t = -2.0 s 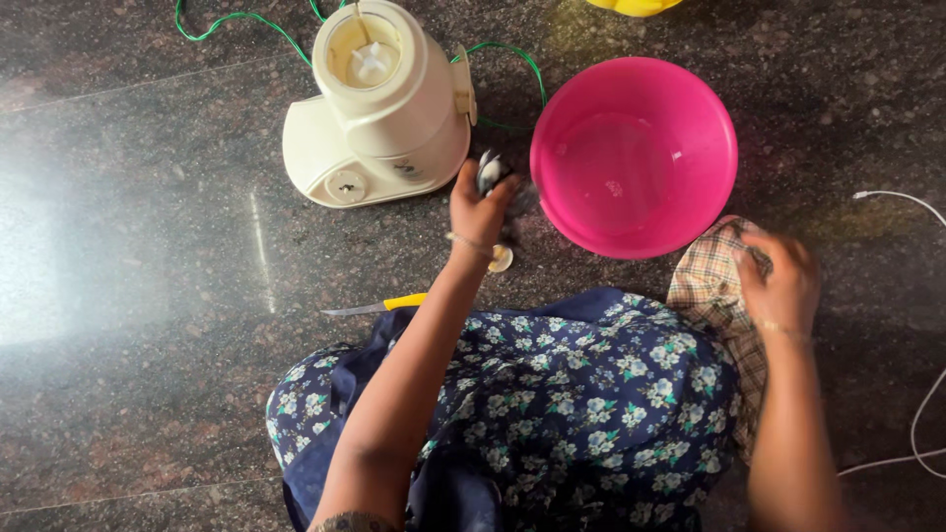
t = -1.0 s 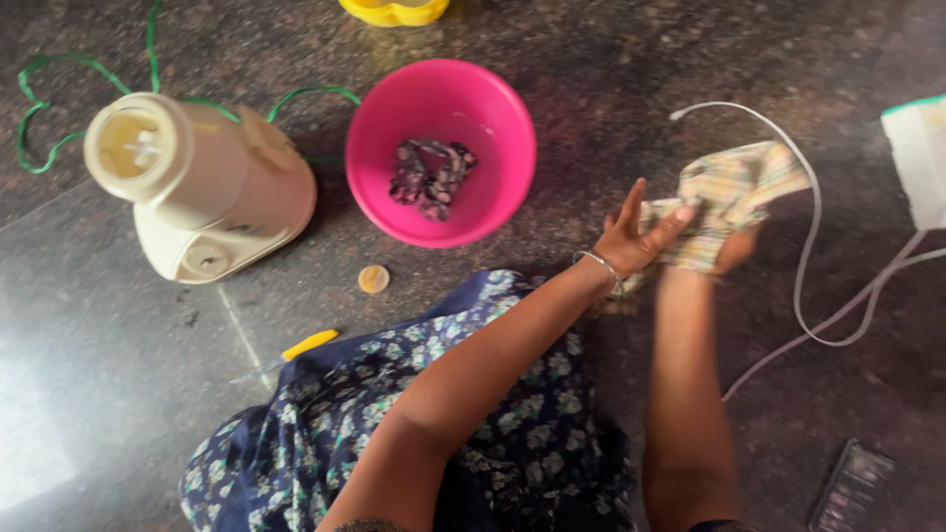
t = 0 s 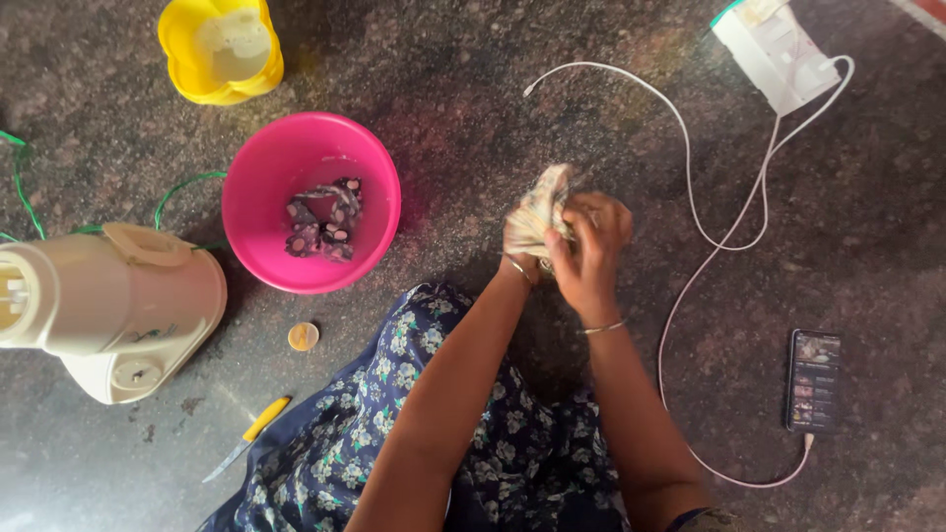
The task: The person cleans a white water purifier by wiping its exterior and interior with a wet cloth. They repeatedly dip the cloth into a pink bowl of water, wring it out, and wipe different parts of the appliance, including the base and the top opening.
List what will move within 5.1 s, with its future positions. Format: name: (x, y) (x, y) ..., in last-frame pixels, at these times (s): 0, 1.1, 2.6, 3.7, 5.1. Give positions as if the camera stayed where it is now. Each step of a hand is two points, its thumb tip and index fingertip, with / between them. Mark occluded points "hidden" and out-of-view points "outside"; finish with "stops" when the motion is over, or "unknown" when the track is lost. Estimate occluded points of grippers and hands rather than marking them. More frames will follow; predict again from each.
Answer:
beige plaid cloth: (542, 214) (430, 65) (443, 57) (607, 122) (600, 132)
small round cream knob: (303, 337) hidden (337, 39) (551, 104) (542, 120)
left hand: (549, 195)/(563, 187) (302, 293)/(279, 275) (341, 62)/(332, 17) (528, 126)/(536, 84) (521, 131)/(531, 105)
right hand: (573, 215)/(569, 203) (456, 49)/(446, 28) (447, 16)/outside (589, 136)/(609, 96) (557, 156)/(550, 110)

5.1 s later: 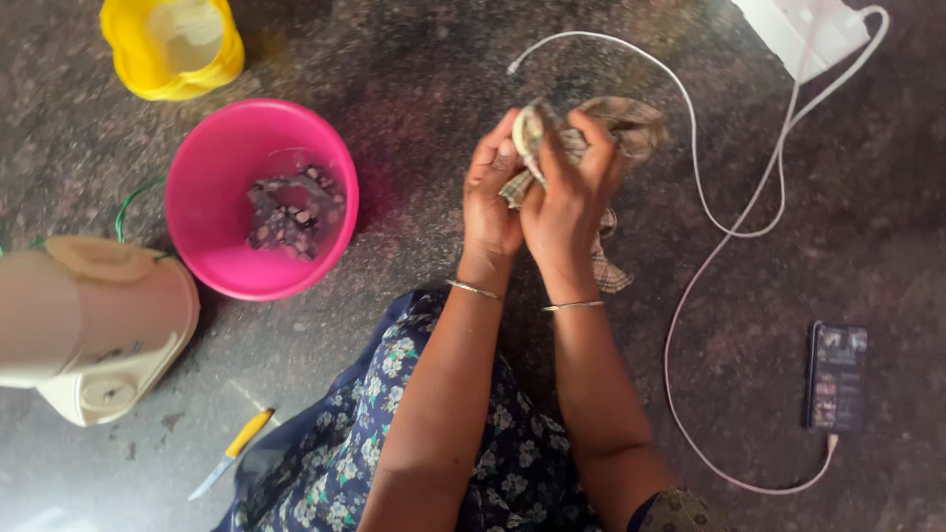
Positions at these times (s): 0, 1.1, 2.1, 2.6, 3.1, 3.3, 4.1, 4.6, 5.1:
dark patterned wet cloth: (293, 211) (293, 211) (293, 211) (293, 211) (293, 211) (293, 211) (293, 211) (293, 211) (269, 203)
beige plaid cloth: (591, 148) (566, 121) (551, 126) (534, 128) (495, 132) (490, 133) (338, 177) (415, 208) (428, 164)
small round cream knob: (526, 133) (494, 136) (496, 129) (484, 129) (469, 127) (459, 121) (209, 241) (100, 390) (183, 422)
left hand: (504, 144)/(515, 112) (470, 156)/(493, 136) (483, 157)/(472, 111) (466, 153)/(454, 109) (452, 148)/(453, 110) (447, 144)/(452, 106) (229, 237)/(237, 198) (127, 383)/(126, 366) (198, 426)/(197, 418)
right hand: (544, 175)/(532, 126) (520, 173)/(509, 149) (508, 168)/(510, 135) (498, 165)/(501, 145) (481, 153)/(484, 125) (473, 155)/(465, 132) (262, 199)/(260, 185) (303, 243)/(304, 209) (285, 221)/(280, 203)

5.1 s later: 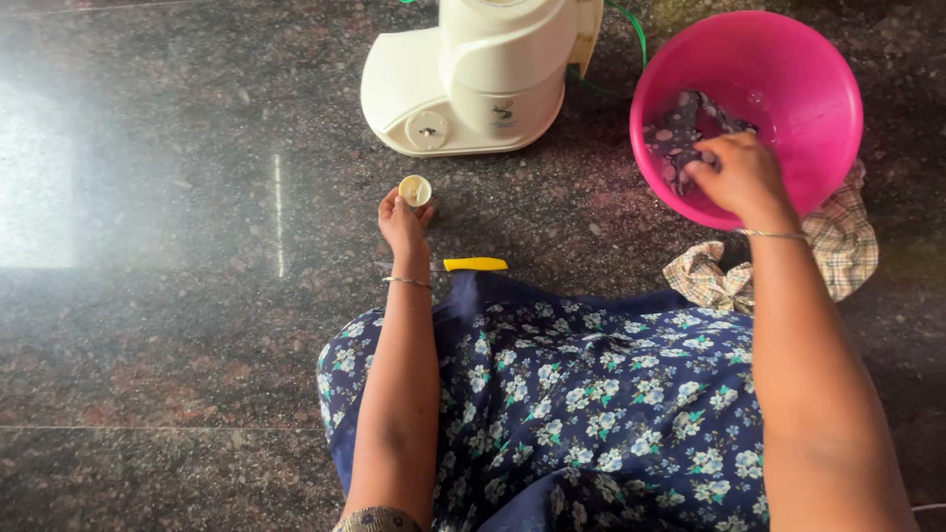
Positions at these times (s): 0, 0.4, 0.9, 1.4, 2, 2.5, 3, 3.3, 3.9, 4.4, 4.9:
dark patterned wet cloth: (689, 137) (681, 158) (687, 134) (719, 110) (699, 136) (692, 133) (721, 110) (744, 98) (752, 128) (739, 132) (732, 134)
left hand: (399, 196)/(399, 189) (411, 193)/(391, 174) (685, 154)/(689, 114) (695, 142)/(699, 120) (695, 114)/(699, 94) (685, 111)/(672, 106) (719, 103)/(715, 100) (730, 108)/(729, 87) (752, 134)/(754, 119) (741, 146)/(757, 129) (738, 152)/(753, 131)
right hand: (691, 168)/(704, 150) (698, 178)/(695, 169) (708, 127)/(700, 122) (760, 108)/(758, 93) (701, 147)/(716, 105) (700, 145)/(695, 128) (772, 73)/(742, 67) (751, 74)/(742, 82) (805, 74)/(770, 105) (798, 72)/(766, 110) (788, 76)/(765, 110)

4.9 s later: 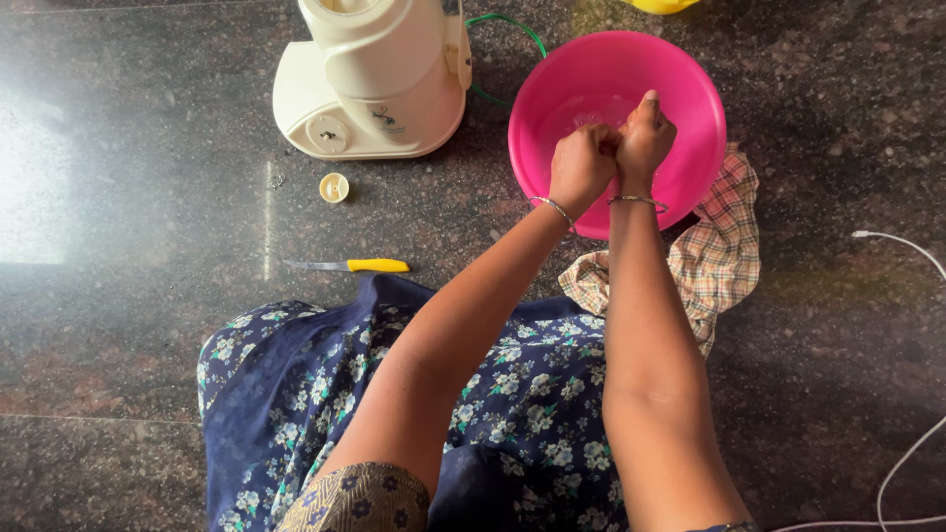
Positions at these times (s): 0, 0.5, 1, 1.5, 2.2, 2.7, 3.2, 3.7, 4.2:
dark patterned wet cloth: (612, 145) (611, 143) (597, 130) (582, 116) (583, 132) (578, 139) (578, 139) (574, 149) (567, 136)
beige plaid cloth: (709, 254) (709, 254) (709, 254) (709, 254) (662, 275) (667, 276) (651, 279) (634, 277) (635, 260)
left hand: (606, 159)/(618, 140) (604, 157)/(617, 143) (588, 121)/(586, 115) (554, 94)/(585, 99) (563, 93)/(588, 107) (562, 101)/(577, 114) (561, 99)/(575, 112) (562, 106)/(571, 119) (547, 92)/(565, 105)
right hand: (654, 93)/(638, 123) (657, 98)/(637, 129) (655, 69)/(631, 114) (727, 121)/(715, 121) (696, 233)/(706, 249) (703, 243)/(691, 242) (640, 273)/(665, 248) (660, 229)/(669, 242) (601, 174)/(607, 149)

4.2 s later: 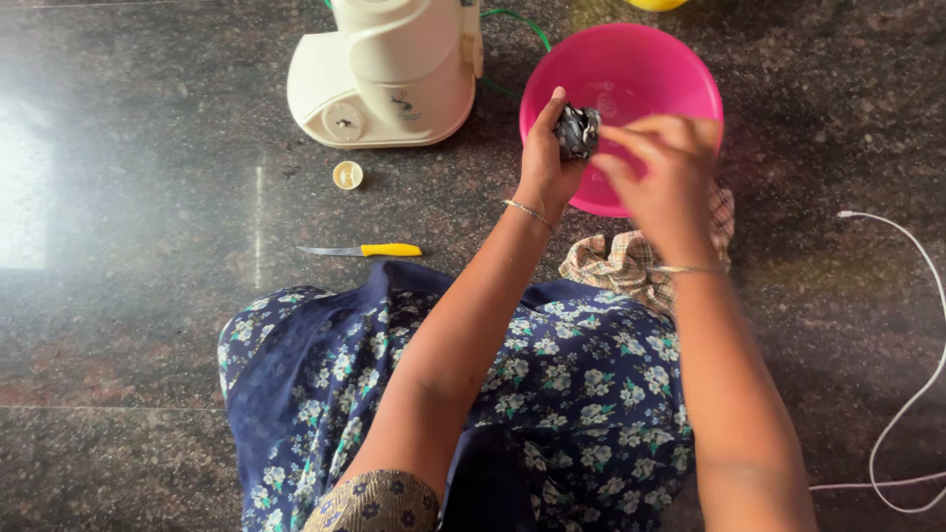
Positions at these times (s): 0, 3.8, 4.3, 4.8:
dark patterned wet cloth: (576, 132) hidden outside (424, 25)
left hand: (557, 88)/(574, 101) outside outside (348, 38)/(345, 23)

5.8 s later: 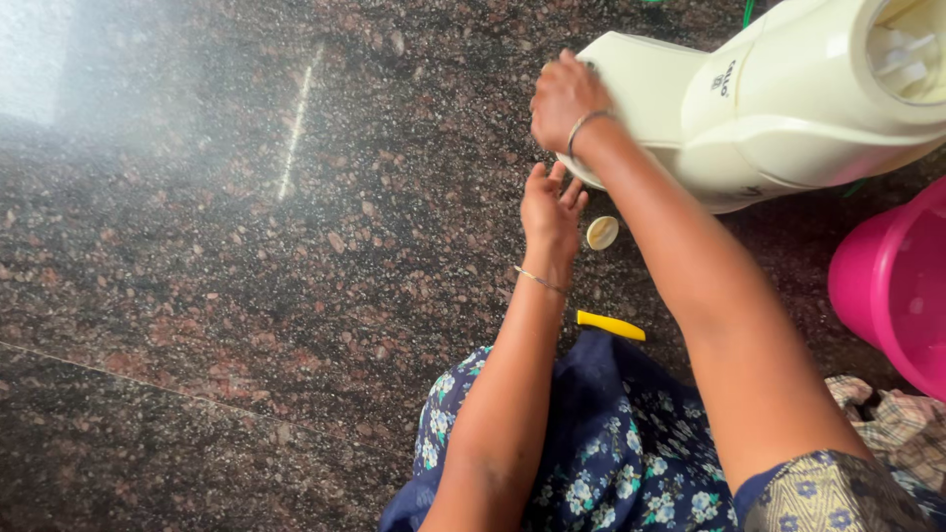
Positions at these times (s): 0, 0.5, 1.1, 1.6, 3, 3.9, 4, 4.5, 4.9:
dark patterned wet cloth: (587, 69) (576, 61) (558, 133) (603, 199) (662, 114) (645, 197) (642, 175) (626, 166) (620, 208)
left hand: (547, 179)/(546, 165) (519, 171)/(542, 170) (505, 170)/(544, 163) (512, 164)/(537, 160) (587, 157)/(589, 137) (571, 168)/(575, 137) (569, 169)/(574, 137) (561, 172)/(575, 136) (555, 165)/(566, 137)
right hand: (534, 111)/(549, 110) (583, 52)/(579, 44) (564, 157)/(549, 139) (619, 222)/(607, 208) (661, 153)/(652, 130) (656, 206)/(652, 192) (655, 180)/(647, 170) (645, 182)/(641, 173) (633, 203)/(622, 201)

